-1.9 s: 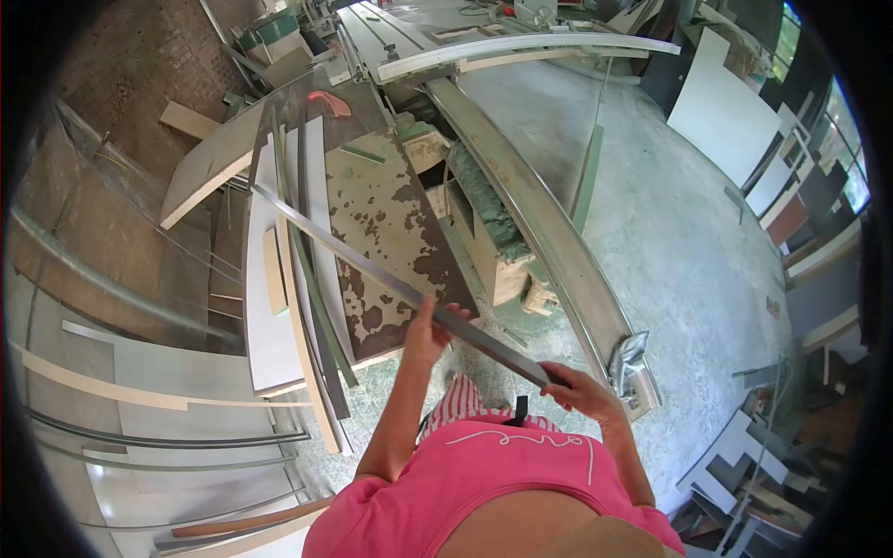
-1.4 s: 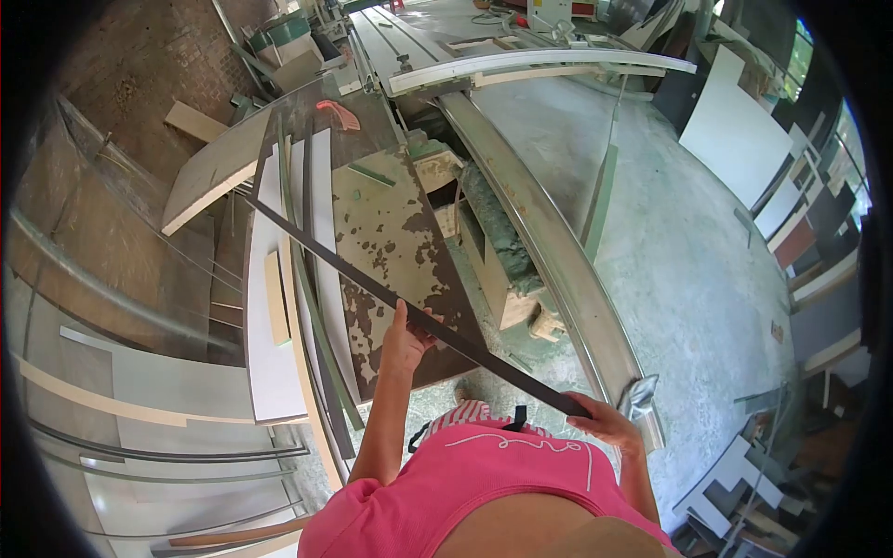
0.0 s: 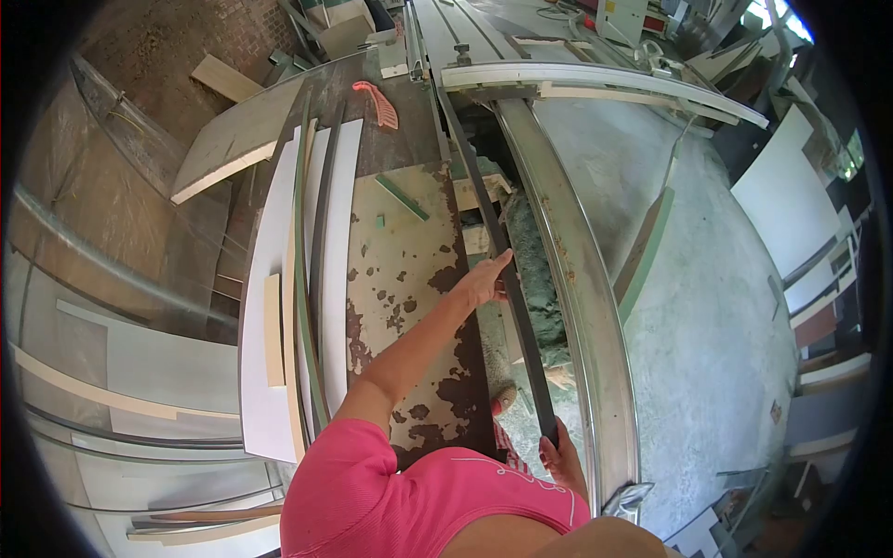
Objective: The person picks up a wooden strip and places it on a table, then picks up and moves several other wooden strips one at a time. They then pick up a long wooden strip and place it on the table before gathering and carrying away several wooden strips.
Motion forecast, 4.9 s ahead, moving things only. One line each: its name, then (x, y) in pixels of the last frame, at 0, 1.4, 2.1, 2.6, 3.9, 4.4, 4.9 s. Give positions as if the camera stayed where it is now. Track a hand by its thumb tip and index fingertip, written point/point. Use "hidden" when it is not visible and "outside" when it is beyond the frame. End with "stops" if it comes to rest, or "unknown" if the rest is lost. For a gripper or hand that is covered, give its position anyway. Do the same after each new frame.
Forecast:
dark wooden strip: (500, 244) (473, 202) (478, 187) (470, 169) (456, 138) (453, 133) (448, 135)
left hand: (508, 249)/(513, 265) (477, 240)/(476, 250) (473, 234)/(470, 246) (471, 225)/(473, 239) (479, 206)/(459, 199) (474, 195)/(455, 188) (470, 192)/(449, 178)
right hand: (542, 441)/(551, 419) (499, 340)/(512, 319) (492, 308)/(506, 291) (484, 281)/(499, 267) (468, 235)/(484, 224) (464, 233)/(483, 215) (460, 232)/(476, 209)

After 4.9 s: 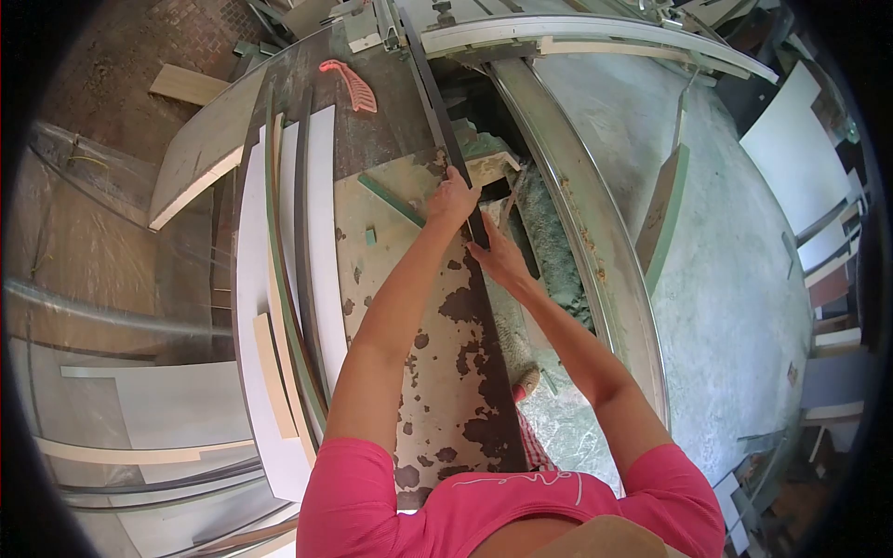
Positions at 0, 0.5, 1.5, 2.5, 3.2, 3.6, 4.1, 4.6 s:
dark wooden strip: (441, 119) (437, 111) (428, 100) (419, 94) stops
left hand: (476, 190)/(448, 172) (480, 183)/(444, 161) (456, 187)/(451, 165) (451, 190)/(445, 160) (447, 187)/(446, 160) (449, 186)/(447, 161) (447, 186)/(445, 159) (445, 188)/(440, 157)
right hand: (471, 245)/(487, 212) (467, 223)/(482, 189) (459, 194)/(470, 169) (458, 190)/(468, 158) (458, 175)/(462, 145) (458, 178)/(462, 152) (454, 166)/(459, 140) (450, 155)/(455, 130)

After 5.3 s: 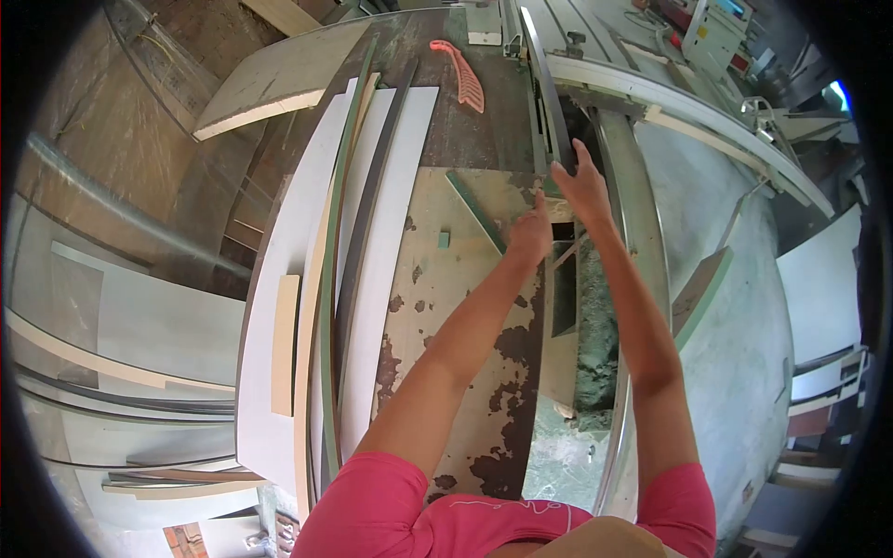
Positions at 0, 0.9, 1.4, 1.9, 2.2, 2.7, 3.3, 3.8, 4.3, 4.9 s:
dark wooden strip: (550, 91) (577, 269) (474, 289) (412, 303) (405, 314) (392, 310) (384, 290) stops
long pale wooden strip: (310, 265) (310, 265) (310, 265) (310, 265) (310, 265) (308, 403) (321, 432) (468, 450) (487, 424) (557, 396)
left hand: (540, 221)/(535, 187) (562, 394)/(552, 388) (453, 460)/(448, 456) (387, 467)/(377, 443) (304, 509)/(277, 493) (316, 513)/(306, 507) outside outside (512, 464)/(515, 457) (573, 469)/(572, 464)
right hand: (558, 168)/(580, 144) (493, 556)/(522, 532) outside/(447, 552) outside/(402, 547) outside/(394, 544) outside/(371, 530) outside/(378, 553) outside outside outside

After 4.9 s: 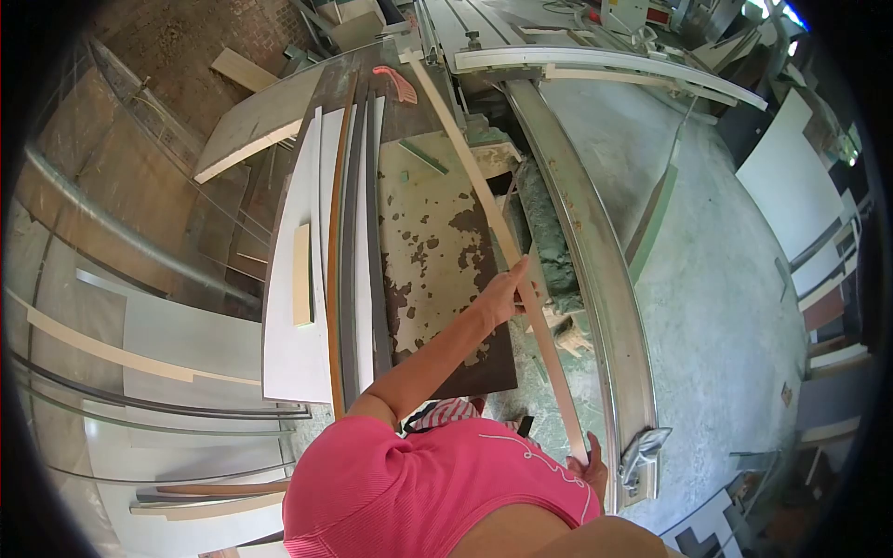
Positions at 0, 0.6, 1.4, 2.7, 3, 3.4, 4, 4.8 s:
long pale wooden strip: (502, 237) (522, 232) (509, 208) (491, 187) (488, 171) (478, 148) (469, 121) (463, 106)
left hand: (521, 257)/(529, 273) (529, 239)/(533, 256) (511, 212)/(519, 230) (511, 266)/(510, 272) (505, 253)/(503, 258) (497, 223)/(491, 235) (497, 178)/(494, 190) (497, 142)/(489, 158)
right hand: (567, 458)/(590, 438) (552, 441)/(569, 424) (542, 402)/(558, 387) (525, 330)/(536, 310) (518, 298)/(529, 277) (510, 246)/(516, 229) (499, 190)/(502, 171) (484, 161)/(490, 145)

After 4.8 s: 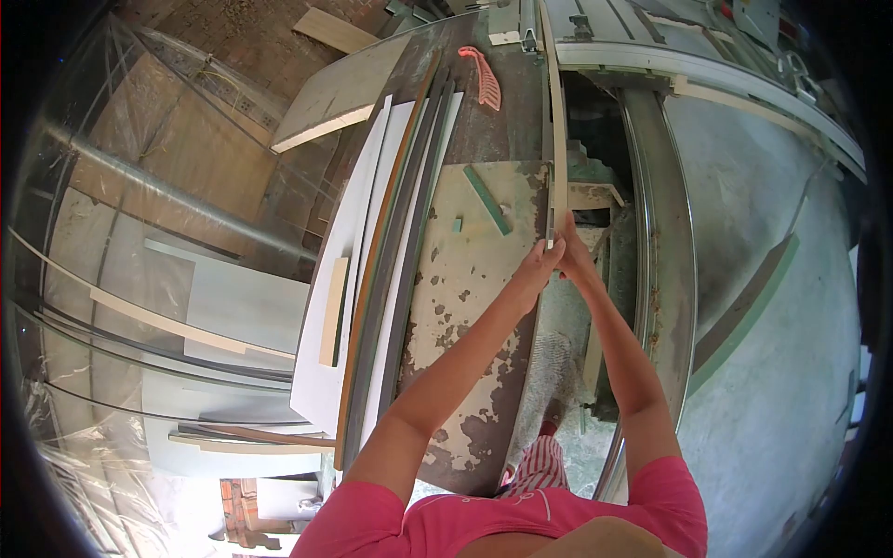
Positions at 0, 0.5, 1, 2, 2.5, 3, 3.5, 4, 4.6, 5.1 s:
long pale wooden strip: (560, 119) (555, 105) (554, 96) (540, 78) (412, 185) (359, 422) (331, 474) (345, 418) (412, 362) (414, 378)
bundle of wooden strips: (381, 237) (381, 237) (381, 237) (381, 237) (381, 237) (381, 237) (381, 237) (381, 237) (381, 237) (432, 347)
left hand: (563, 241)/(558, 242) (564, 210)/(542, 215) (568, 190)/(558, 195) (546, 239)/(541, 234) (386, 375)/(419, 362) (362, 476)/(386, 465) (346, 525)/(343, 515) (345, 514)/(338, 506) (338, 456)/(317, 445) (351, 474)/(344, 464)
right hand: (553, 239)/(570, 211) (551, 209)/(567, 186) (553, 179)/(559, 171) (549, 138)/(559, 127) (424, 241)/(418, 244) (348, 503)/(356, 487) (373, 532)/(381, 514) (369, 367)/(402, 351) (386, 323)/(405, 319) (383, 334)/(404, 318)

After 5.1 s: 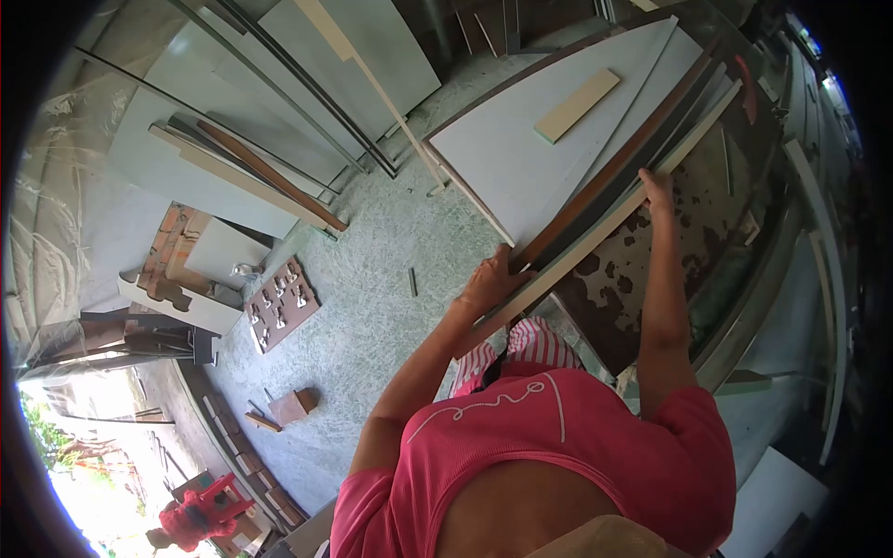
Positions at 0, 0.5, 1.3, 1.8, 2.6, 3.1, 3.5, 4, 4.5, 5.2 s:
long pale wooden strip: (614, 219) (596, 231) (580, 237) (569, 256) (568, 266) (612, 224) (598, 225) (476, 311) (394, 331) (226, 172)
bundle of wooden strips: (600, 202) (576, 214) (564, 220) (547, 241) (552, 254) (592, 220) (583, 223) (492, 296) (436, 299) (280, 153)
left hand: (533, 272)/(506, 254) (477, 305)/(475, 291) (489, 261)/(500, 280) (445, 341)/(458, 342) (417, 394)/(423, 391) (429, 410)/(429, 379) (419, 411)/(425, 384) (376, 411)/(384, 395) (325, 402)/(324, 368) (188, 114)/(180, 92)
right hand: (639, 167)/(651, 170) (615, 188)/(623, 190) (593, 213)/(600, 209) (573, 245)/(566, 238) (649, 210)/(593, 163) (640, 194)/(614, 167) (627, 193)/(599, 174) (557, 205)/(535, 205) (414, 259)/(416, 242) (249, 181)/(267, 144)

